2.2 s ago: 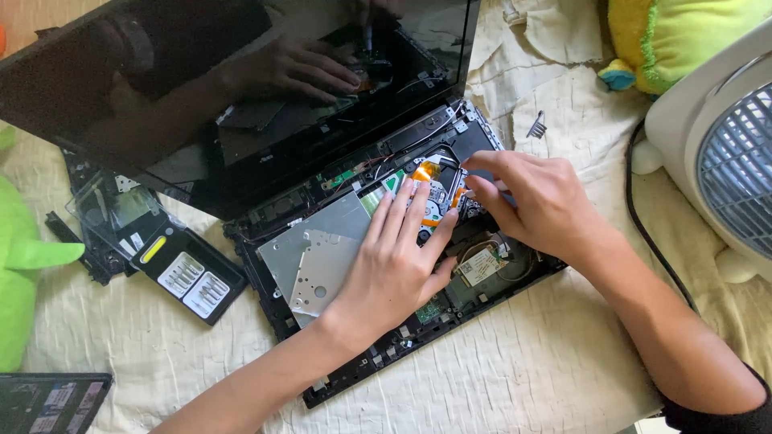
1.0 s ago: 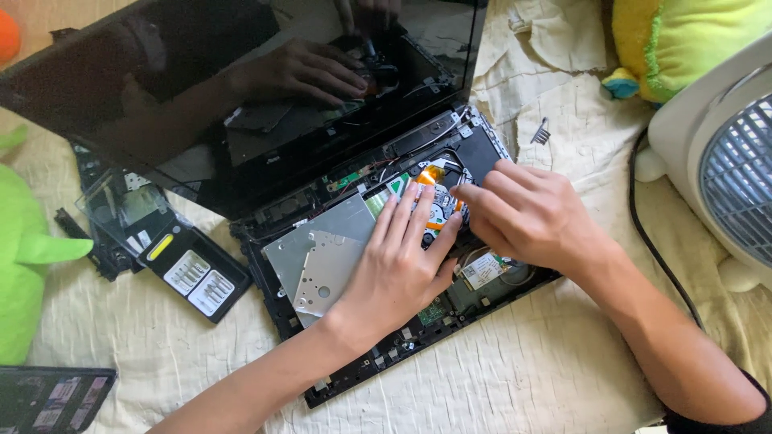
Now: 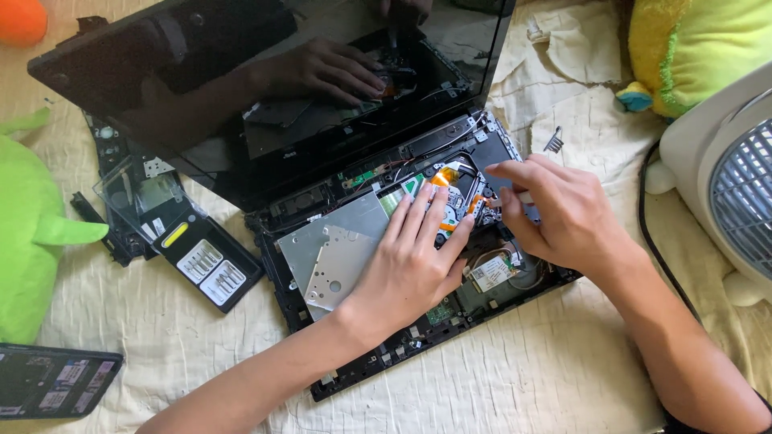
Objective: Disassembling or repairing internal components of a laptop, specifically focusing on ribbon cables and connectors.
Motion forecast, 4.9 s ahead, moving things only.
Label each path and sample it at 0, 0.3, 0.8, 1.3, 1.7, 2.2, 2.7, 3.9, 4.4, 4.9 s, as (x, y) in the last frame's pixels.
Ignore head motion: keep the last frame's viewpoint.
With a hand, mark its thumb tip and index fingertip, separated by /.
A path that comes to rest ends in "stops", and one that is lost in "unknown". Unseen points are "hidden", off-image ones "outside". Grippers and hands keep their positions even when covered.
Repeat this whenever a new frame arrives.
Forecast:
silver precision screwdriver: (519, 199) (520, 199) (513, 205) (515, 199) (516, 202) (520, 204) (520, 202) (536, 199) (536, 196) (527, 203)
right hand: (507, 188)/(493, 172) (509, 190)/(494, 175) (501, 197)/(489, 182) (497, 199)/(497, 184) (517, 192)/(496, 187) (487, 202)/(504, 190) (489, 205)/(494, 185) (513, 186)/(498, 176) (508, 185)/(498, 171) (500, 192)/(497, 181)

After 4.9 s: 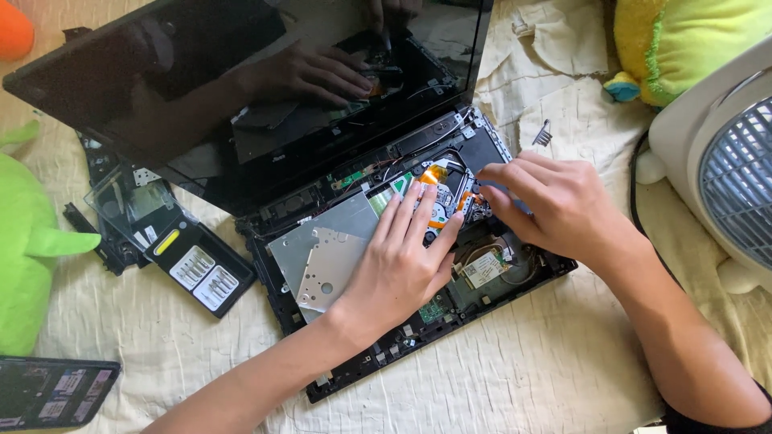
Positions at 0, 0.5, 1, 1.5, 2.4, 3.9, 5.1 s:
silver precision screwdriver: (514, 199) (511, 196) (515, 201) (518, 193) (514, 187) (512, 205) (500, 209)
right hand: (487, 189)/(483, 177) (483, 193)/(481, 178) (491, 186)/(481, 178) (495, 179)/(484, 170) (491, 177)/(486, 151) (490, 198)/(477, 179) (472, 212)/(470, 188)

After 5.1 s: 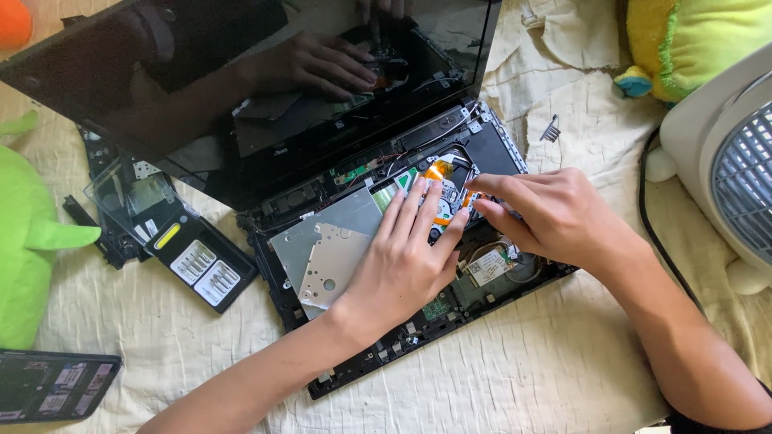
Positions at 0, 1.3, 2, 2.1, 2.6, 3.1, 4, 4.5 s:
silver precision screwdriver: (507, 206) (510, 199) (509, 203) (511, 204) (512, 207) (524, 194) (511, 202) (515, 197)
right hand: (478, 208)/(476, 184) (480, 201)/(475, 178) (478, 206)/(480, 187) (482, 203)/(480, 185) (484, 200)/(481, 185) (506, 179)/(495, 169) (499, 185)/(482, 180) (485, 191)/(479, 172)

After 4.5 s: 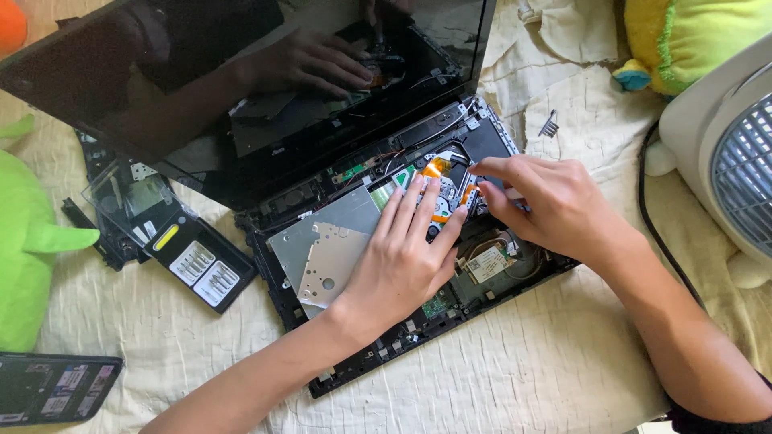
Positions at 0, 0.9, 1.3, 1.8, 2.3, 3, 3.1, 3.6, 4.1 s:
right hand: (483, 188)/(476, 169) (494, 194)/(477, 168) (486, 190)/(477, 171) (503, 186)/(484, 173) (486, 199)/(484, 180) (503, 187)/(474, 160) (513, 186)/(477, 165) (495, 198)/(481, 167) (499, 193)/(483, 171)

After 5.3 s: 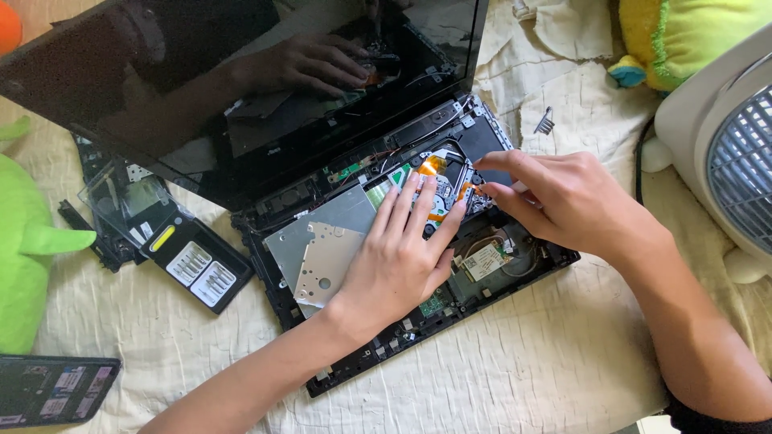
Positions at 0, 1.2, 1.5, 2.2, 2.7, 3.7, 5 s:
silver precision screwdriver: (519, 189) (527, 176) (524, 187) (500, 188) (496, 185) (507, 199) (489, 182)
left hand: (451, 252)/(463, 203) (454, 250)/(466, 201) (456, 246)/(473, 193) (454, 251)/(468, 201) (456, 248)/(478, 197) (449, 247)/(470, 193) (450, 251)/(467, 201)
right hand: (488, 194)/(480, 167) (503, 175)/(496, 165) (497, 181)/(488, 169) (488, 185)/(483, 176) (488, 186)/(483, 174) (497, 192)/(477, 178) (482, 191)/(487, 177)

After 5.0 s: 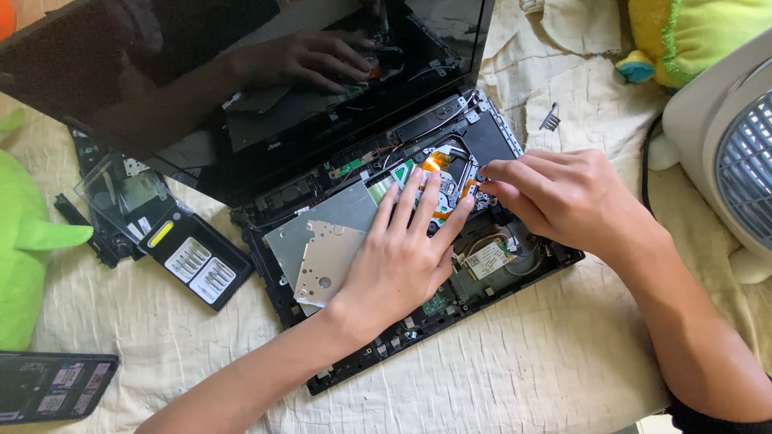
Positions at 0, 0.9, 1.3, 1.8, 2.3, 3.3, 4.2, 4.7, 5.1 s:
silver precision screwdriver: (492, 180) (492, 181) (493, 181) (514, 190) (531, 174) (483, 179) (439, 150) (430, 134) (424, 135)
optical drive with orange ribbon cable: (376, 225) (376, 225) (376, 225) (376, 225) (375, 218) (369, 230) (372, 234) (366, 227) (358, 237)
left hand: (451, 249)/(469, 198) (449, 245)/(470, 196) (450, 245)/(474, 193) (452, 248)/(468, 198) (451, 229)/(436, 159) (403, 224)/(408, 210) (442, 279)/(431, 214) (436, 271)/(436, 212) (379, 203)/(412, 184)
right hand: (485, 188)/(490, 174) (483, 196)/(489, 172) (485, 194)/(487, 172) (499, 179)/(484, 167) (515, 164)/(508, 150) (454, 183)/(462, 175) (445, 155)/(442, 170) (420, 139)/(421, 141) (417, 138)/(422, 142)

